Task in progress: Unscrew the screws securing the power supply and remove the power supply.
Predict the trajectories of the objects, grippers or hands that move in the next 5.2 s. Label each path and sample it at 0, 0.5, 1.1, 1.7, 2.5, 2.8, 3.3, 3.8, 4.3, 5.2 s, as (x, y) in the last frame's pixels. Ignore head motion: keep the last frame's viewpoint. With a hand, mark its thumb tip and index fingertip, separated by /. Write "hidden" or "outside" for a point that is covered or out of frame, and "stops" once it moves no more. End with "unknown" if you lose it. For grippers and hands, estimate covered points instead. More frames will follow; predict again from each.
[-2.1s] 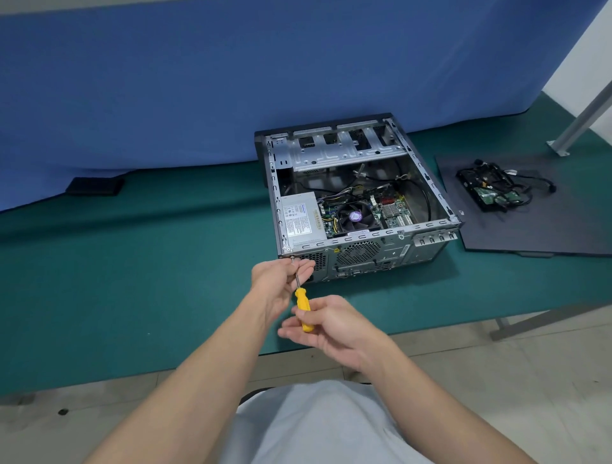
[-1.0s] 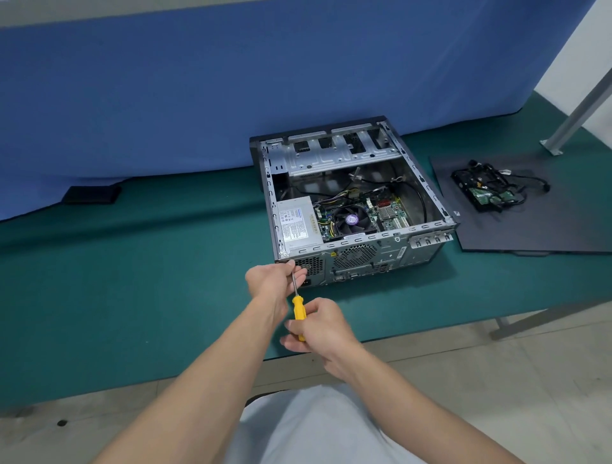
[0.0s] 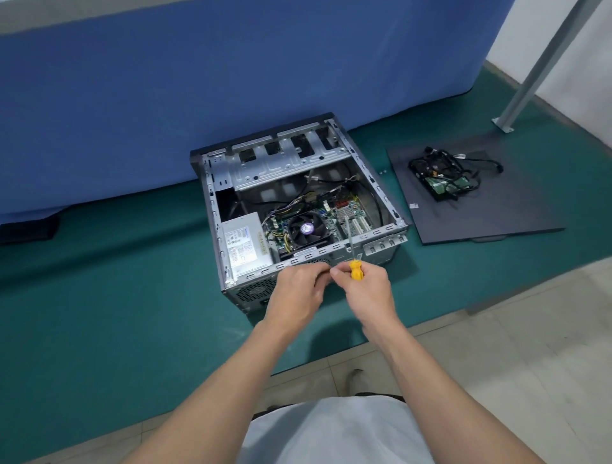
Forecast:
yellow-handled screwdriver: (355, 265) (415, 188) (375, 179) (391, 167) (286, 304) (290, 313) (285, 315) (283, 312) (290, 309) (282, 316)
small silver screw: (331, 271) hidden hidden (376, 170) stops
left hand: (328, 271)/(331, 274) (334, 212)/(326, 233) (331, 215)/(321, 240) (325, 214)/(325, 216) (245, 274)/(273, 290) (243, 272)/(280, 282) (242, 272)/(278, 283) (242, 272)/(276, 282) (248, 273)/(280, 283) (284, 289)/(280, 283)
right hand: (332, 269)/(332, 273) (408, 195)/(410, 202) (380, 183)/(381, 180) (390, 171)/(394, 170) (285, 307)/(280, 325) (290, 313)/(283, 332) (287, 310)/(275, 326) (285, 310)/(280, 323) (289, 307)/(292, 328) (281, 335)/(282, 344)

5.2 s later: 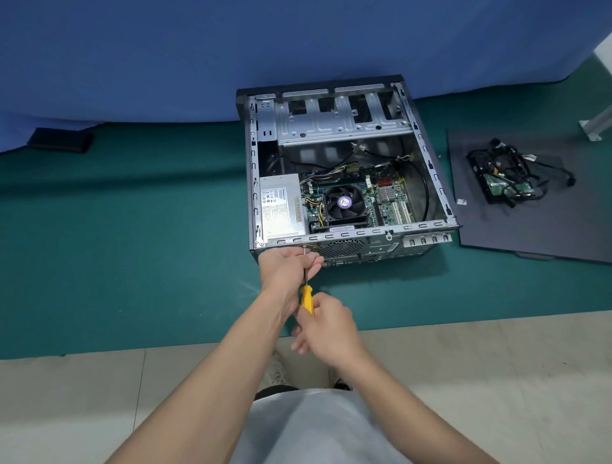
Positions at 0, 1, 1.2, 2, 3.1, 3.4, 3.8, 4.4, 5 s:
yellow-handled screwdriver: (306, 289) (307, 289) (313, 289) (311, 290) (311, 290) (311, 290) (311, 290) (329, 291) (375, 261)
small silver screw: (304, 249) (305, 248) (305, 248) (305, 249) (304, 249) (304, 249) (304, 249) (319, 251) (334, 253)
left hand: (313, 261)/(310, 255) (313, 260)/(307, 254) (310, 259)/(314, 255) (311, 257)/(308, 255) (312, 259)/(306, 254) (308, 258)/(311, 254) (309, 259)/(310, 254) (305, 249)/(311, 254) (333, 253)/(335, 259)
right hand: (302, 307)/(301, 316) (300, 321)/(307, 315) (299, 308)/(298, 306) (306, 319)/(309, 306) (304, 314)/(313, 304) (308, 308)/(298, 303) (302, 306)/(305, 305) (330, 304)/(332, 296) (344, 253)/(350, 266)

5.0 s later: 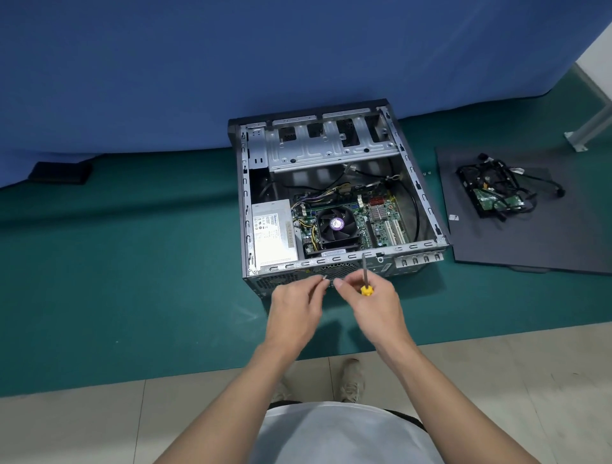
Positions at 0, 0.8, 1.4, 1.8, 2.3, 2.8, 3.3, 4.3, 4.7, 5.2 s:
yellow-handled screwdriver: (366, 286) (447, 197) (413, 180) (432, 173) (406, 216) (282, 323) (269, 333) (266, 331) (271, 331) (272, 330)
left hand: (324, 279)/(327, 284) (360, 220)/(344, 240) (357, 217)/(339, 246) (357, 218)/(341, 244) (356, 246)/(353, 238) (242, 269)/(220, 274) (259, 305)/(268, 301) (270, 303)/(270, 302) stops
right hand: (335, 279)/(342, 291) (432, 199)/(431, 201) (414, 182)/(407, 181) (424, 177)/(427, 176) (398, 224)/(402, 216) (281, 331)/(273, 328) (267, 336)/(262, 339) (266, 335)/(257, 339) (269, 336)/(272, 339) (267, 352)/(266, 349)

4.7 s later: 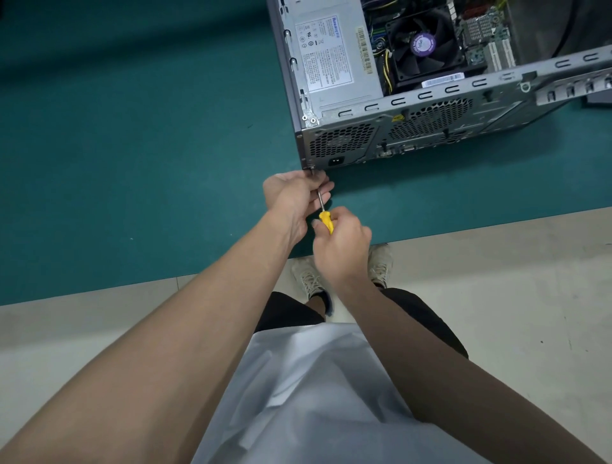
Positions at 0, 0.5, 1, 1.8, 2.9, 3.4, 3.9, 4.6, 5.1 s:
yellow-handled screwdriver: (324, 214) (327, 213) (321, 215) (321, 215) (326, 215) (327, 215) (366, 215) (573, 82) outside
small silver screw: (313, 171) (312, 169) (312, 171) (312, 172) (312, 169) (312, 169) (366, 146) (488, 94) hidden
left hand: (323, 180)/(322, 179) (321, 182)/(322, 178) (322, 185)/(319, 181) (319, 185)/(321, 177) (319, 185)/(317, 178) (317, 173)/(314, 177) (319, 171)/(325, 174) (494, 92)/(497, 76) outside/(490, 63)
right hand: (323, 221)/(326, 224) (323, 240)/(321, 236) (311, 248)/(322, 234) (315, 246)/(308, 237) (320, 244)/(328, 233) (323, 241)/(334, 232) (368, 229)/(370, 227) (512, 83)/(512, 93) outside

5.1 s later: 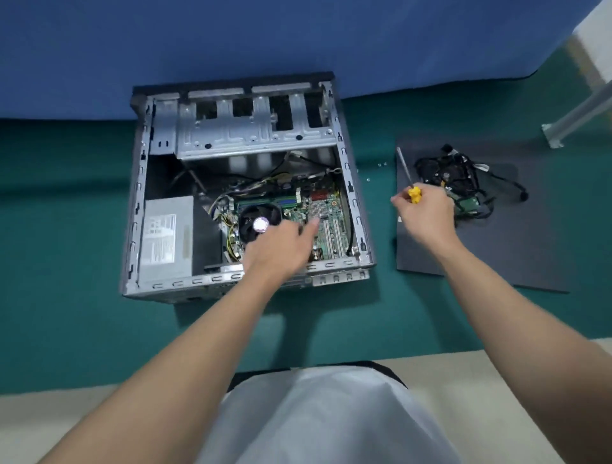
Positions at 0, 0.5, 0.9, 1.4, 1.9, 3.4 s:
yellow-handled screwdriver: (413, 189) (374, 168) (371, 158) (374, 219) (370, 230) hidden
left hand: (318, 217)/(298, 246) (296, 216)/(282, 239) (296, 217)/(283, 241) (296, 218)/(283, 241) (288, 221)/(281, 228) (214, 190)/(200, 154)
right hand: (395, 196)/(396, 206) (374, 175)/(371, 176) (374, 168)/(380, 166) (378, 224)/(383, 226) (378, 236)/(384, 234) (285, 178)/(284, 179)

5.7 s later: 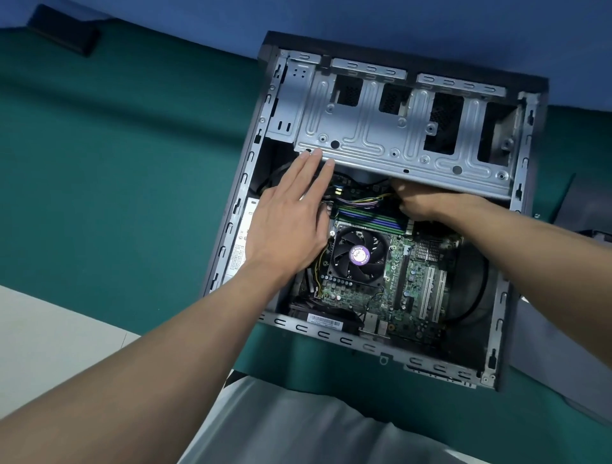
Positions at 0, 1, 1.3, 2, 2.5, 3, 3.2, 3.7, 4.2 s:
yellow and black CPU power cable: (318, 271) (318, 271) (318, 271) (318, 271) (308, 263) (309, 253) stops
left hand: (321, 207)/(324, 157) (322, 207)/(322, 159) (304, 205)/(316, 162) (277, 222)/(276, 196) (278, 222)/(277, 204) stops
right hand: (401, 195)/(390, 181) (406, 212)/(397, 202) (412, 215)/(416, 217) (335, 268)/(321, 240) (323, 288)/(318, 277) (325, 294)/(338, 292) (321, 294)/(339, 292) (318, 283)/(338, 286) (316, 290)/(333, 292)

